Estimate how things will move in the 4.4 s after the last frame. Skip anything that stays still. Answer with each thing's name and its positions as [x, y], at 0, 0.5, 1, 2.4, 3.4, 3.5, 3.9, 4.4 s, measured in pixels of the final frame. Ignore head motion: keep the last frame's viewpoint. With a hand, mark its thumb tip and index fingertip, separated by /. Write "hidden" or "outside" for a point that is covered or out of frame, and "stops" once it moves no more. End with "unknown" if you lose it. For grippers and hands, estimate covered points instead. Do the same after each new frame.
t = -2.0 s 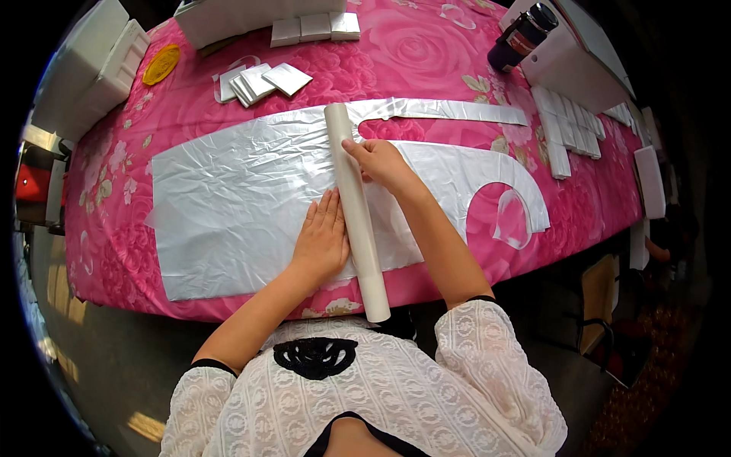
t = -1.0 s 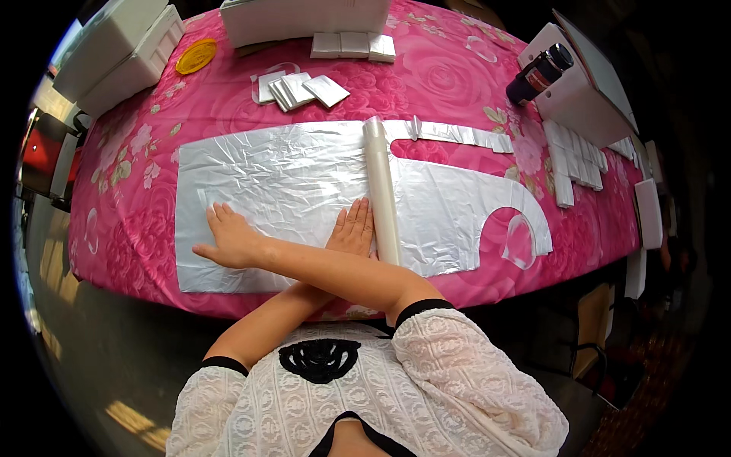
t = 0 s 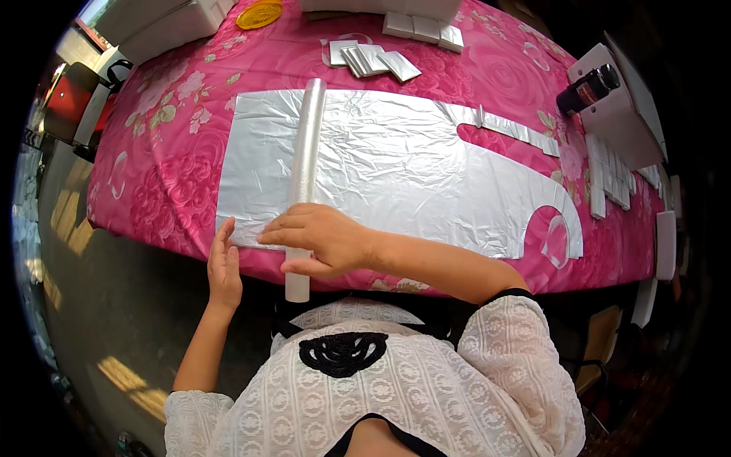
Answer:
white rolling tube: [303, 187] [241, 181] [300, 162] [321, 232] [327, 296] [349, 276] [379, 214] [379, 216]
thin white plastic apron: [304, 171] [239, 164] [307, 135] [338, 208] [423, 169] [402, 176] [385, 173] [384, 174]
left hand: [236, 245]/[232, 218] [259, 273]/[233, 250] [245, 273]/[313, 253] [294, 283]/[306, 297] [271, 328]/[273, 314] [284, 302]/[282, 282] [358, 267]/[367, 234] [372, 302]/[380, 250]
right hand: [285, 275]/[262, 241] [226, 213]/[216, 182] [288, 135]/[287, 123] [395, 128]/[390, 130] [481, 112]/[478, 115] [461, 112]/[458, 115] [415, 117]/[415, 120] [395, 219]/[389, 190]

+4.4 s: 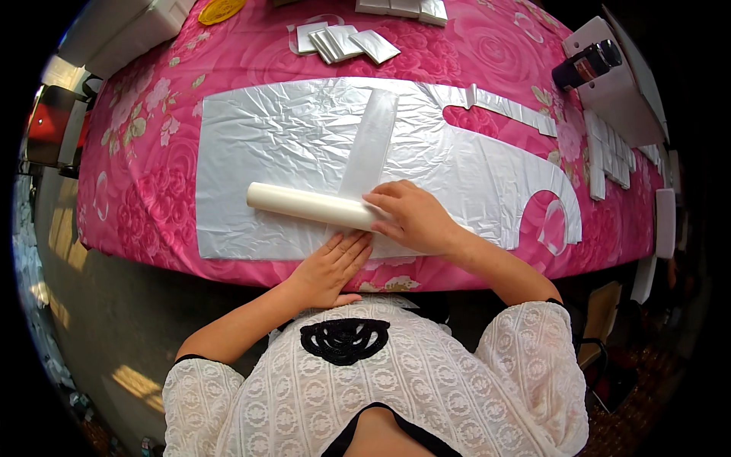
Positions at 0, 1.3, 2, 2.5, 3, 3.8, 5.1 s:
white rolling tube: [361, 214] [347, 111] stops
thin white plastic apron: [364, 166] [362, 194] [365, 208] [363, 170] [363, 173] [363, 169] [366, 181]
left hand: [363, 300]/[366, 246] [352, 295]/[372, 265] [345, 254]/[359, 234] [345, 203]/[336, 172] [369, 246]/[360, 192] [351, 211]/[356, 202] [375, 214]/[368, 168]
right hand: [378, 216]/[370, 185] [368, 136]/[353, 116] [379, 237]/[364, 219] [379, 193]/[380, 195] [378, 188]/[381, 196] [383, 191]/[367, 170] [383, 184]/[384, 197]

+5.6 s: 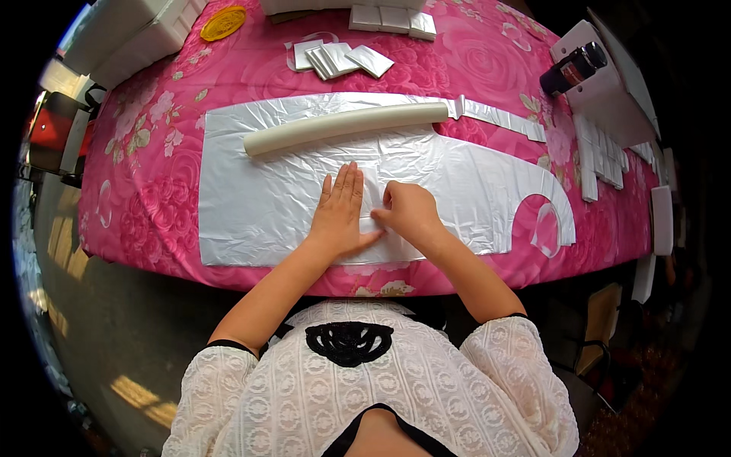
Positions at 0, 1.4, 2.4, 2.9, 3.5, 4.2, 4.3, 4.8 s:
white rolling tube: [346, 122] [346, 122] [384, 178] [396, 198] [407, 200] [413, 201] [413, 201] [397, 196]
thin white plastic apron: [363, 194] [363, 68] [375, 60] stops
thin white plastic apron: [312, 175] [312, 175] [312, 175] [312, 175] [439, 193] [418, 204] [400, 200] [332, 179]
left hand: [381, 231]/[357, 171] [304, 291]/[300, 270] [369, 259]/[374, 227] [406, 244]/[407, 201] [424, 251]/[426, 222] [382, 231]/[386, 227] [344, 227]/[347, 227] [266, 214]/[269, 210]
right hand: [380, 212]/[390, 205] [380, 72]/[382, 74] [398, 233]/[414, 209] [461, 192]/[466, 168] [552, 191]/[554, 188] [388, 278]/[386, 255] [385, 290]/[384, 267] [393, 286]/[418, 285]

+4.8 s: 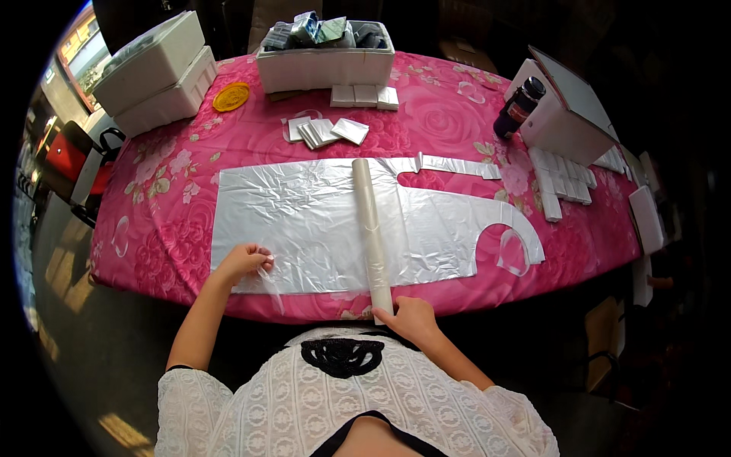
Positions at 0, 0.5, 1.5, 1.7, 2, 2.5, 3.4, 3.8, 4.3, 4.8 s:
white rolling tube: [372, 238] [386, 242] [386, 245] [387, 246] [387, 247] [387, 247] [368, 244] [274, 248] [248, 243] [296, 200]
thin white plastic apron: [320, 228] [310, 228] [309, 232] [309, 231] [307, 231] [309, 231] [306, 225] [276, 231] [253, 222] [302, 177]
left hand: [266, 257]/[269, 255] [221, 245]/[225, 239] [374, 257]/[372, 225] [377, 255]/[374, 223] unknown
right hand: [374, 312]/[398, 313] [384, 314]/[400, 317] [389, 281]/[407, 288] [383, 206]/[391, 220] [412, 147]/[407, 148] [378, 144]/[376, 127] [361, 272]/[350, 244] [273, 272]/[262, 253] [229, 245]/[238, 212] [272, 204]/[274, 192]

